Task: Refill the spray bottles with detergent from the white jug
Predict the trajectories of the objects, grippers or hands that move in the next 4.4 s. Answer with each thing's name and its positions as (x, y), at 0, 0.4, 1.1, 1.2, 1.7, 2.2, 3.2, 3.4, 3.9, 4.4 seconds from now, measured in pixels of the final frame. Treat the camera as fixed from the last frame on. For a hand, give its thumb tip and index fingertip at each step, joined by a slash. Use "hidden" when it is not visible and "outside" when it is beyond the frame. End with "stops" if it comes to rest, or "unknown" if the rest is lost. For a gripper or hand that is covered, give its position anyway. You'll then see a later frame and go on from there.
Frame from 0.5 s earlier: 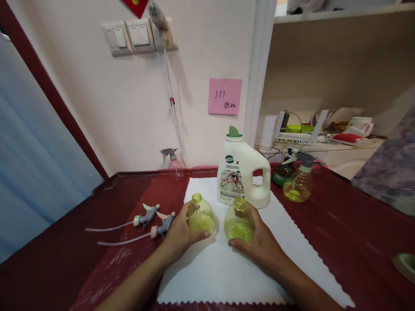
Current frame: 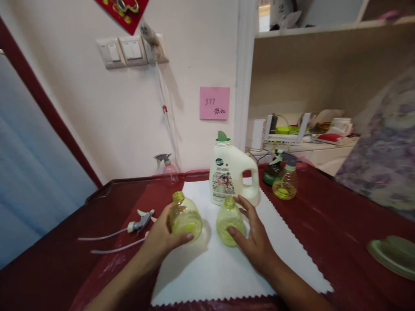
clear yellow-green bottle: (185, 218) (183, 237) (194, 277) (195, 277) (202, 264) (198, 267) (192, 270) (192, 269) (193, 270) (190, 251)
gray spray head with peach trigger: (156, 232) (156, 232) (156, 232) (156, 232) (160, 233) (100, 193) (172, 223) (169, 222) (169, 224) (183, 208)
left hand: (194, 233)/(183, 204) (194, 256)/(181, 216) outside/(187, 241) outside/(185, 241) (152, 246)/(160, 233) (103, 210)/(109, 204) (178, 242)/(172, 223) (173, 242)/(166, 225) (174, 245)/(175, 229) (185, 222)/(184, 211)
right hand: (229, 225)/(238, 198) (205, 277)/(216, 229) outside/(192, 238) outside/(193, 239) (200, 299)/(202, 233) (199, 304)/(199, 234) outside/(195, 235) outside/(195, 236) outside/(196, 237) (184, 286)/(195, 228)

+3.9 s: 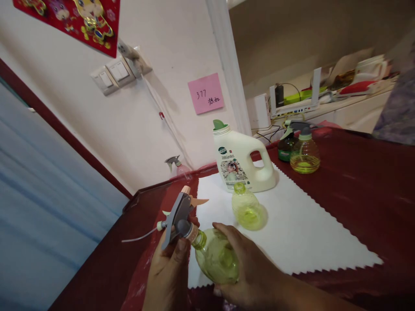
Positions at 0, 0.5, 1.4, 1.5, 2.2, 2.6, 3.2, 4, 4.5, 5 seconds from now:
clear yellow-green bottle: (217, 256) (211, 240) (200, 259) (205, 256) (208, 257) (210, 256) (203, 264) (204, 263) (201, 265) (205, 262)
gray spray head with peach trigger: (181, 217) (191, 201) (183, 222) (183, 223) (186, 231) (187, 226) (185, 225) stops
left hand: (188, 234)/(190, 221) (196, 214)/(196, 203) (199, 237)/(199, 218) (211, 247)/(207, 229) (214, 247)/(212, 229) (216, 246)/(213, 228) (204, 231)/(204, 226) (205, 230)/(205, 225) (206, 237)/(205, 226) (211, 228)/(205, 223)
right hand: (222, 295)/(213, 226) (210, 271)/(212, 219) (193, 221)/(190, 218) (196, 222)/(192, 218) (201, 227)/(205, 229) (199, 227)/(206, 225) (197, 226)/(205, 221) (198, 227)/(204, 223) (198, 225)/(204, 220) (196, 225)/(203, 218)

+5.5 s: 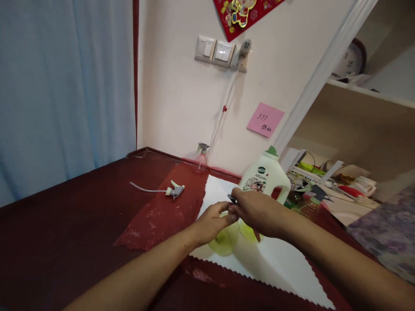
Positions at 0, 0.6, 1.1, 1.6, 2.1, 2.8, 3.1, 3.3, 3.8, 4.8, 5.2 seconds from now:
gray spray head with peach trigger: (233, 200) (234, 201) (233, 201) (234, 201) (249, 214) (236, 208) stops
left hand: (242, 218)/(239, 215) (241, 215)/(238, 213) (247, 222)/(236, 207) (239, 218)/(240, 216) (242, 217)/(244, 206) (240, 227)/(236, 201) (240, 227)/(237, 202) (240, 227)/(237, 203) (244, 223)/(236, 205) (247, 219)/(239, 209) (243, 220)/(243, 213)
right hand: (233, 206)/(235, 205) (233, 206)/(235, 206) (235, 209)/(234, 207) (235, 208)/(235, 208) (260, 198)/(255, 181) (241, 208)/(230, 199) (243, 210)/(231, 199) (244, 208)/(232, 198) (244, 212)/(231, 203) stops

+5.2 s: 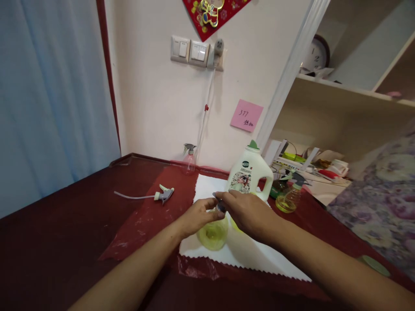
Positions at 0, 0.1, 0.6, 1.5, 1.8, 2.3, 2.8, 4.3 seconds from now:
clear yellow-green bottle: (213, 232) (213, 231) (213, 230) (214, 230) (214, 231) (214, 229) (213, 230) (280, 247)
gray spray head with peach trigger: (222, 205) (221, 205) (221, 204) (222, 204) (220, 203) (221, 202) (227, 202) (329, 233)
left hand: (228, 215)/(228, 209) (229, 215)/(226, 204) (229, 212)/(228, 205) (226, 211)/(227, 205) (230, 213)/(224, 203) (229, 211)/(227, 202) (215, 202)/(226, 204) (206, 222)/(209, 214)
right hand: (229, 207)/(217, 199) (229, 208)/(217, 199) (228, 207)/(217, 198) (229, 206)/(217, 198) (229, 208)/(217, 199) (229, 206)/(219, 200) (231, 203)/(224, 185) (277, 257)/(290, 230)

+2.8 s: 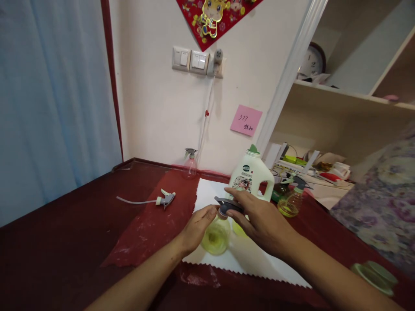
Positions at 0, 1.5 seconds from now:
clear yellow-green bottle: (215, 236) (284, 252)
gray spray head with peach trigger: (229, 206) (332, 238)
left hand: (217, 207)/(227, 209) (208, 228)/(211, 219)
right hand: (232, 208)/(226, 190) (280, 263)/(293, 235)

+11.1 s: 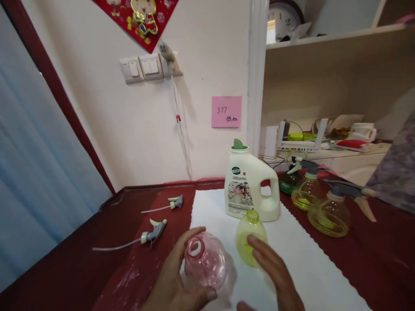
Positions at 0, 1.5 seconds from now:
frosted yellow-green bottle: (251, 238) (301, 240)
left hand: (214, 296)/(200, 232) (213, 273)/(199, 229)
right hand: (247, 281)/(257, 246) (302, 239)/(307, 221)

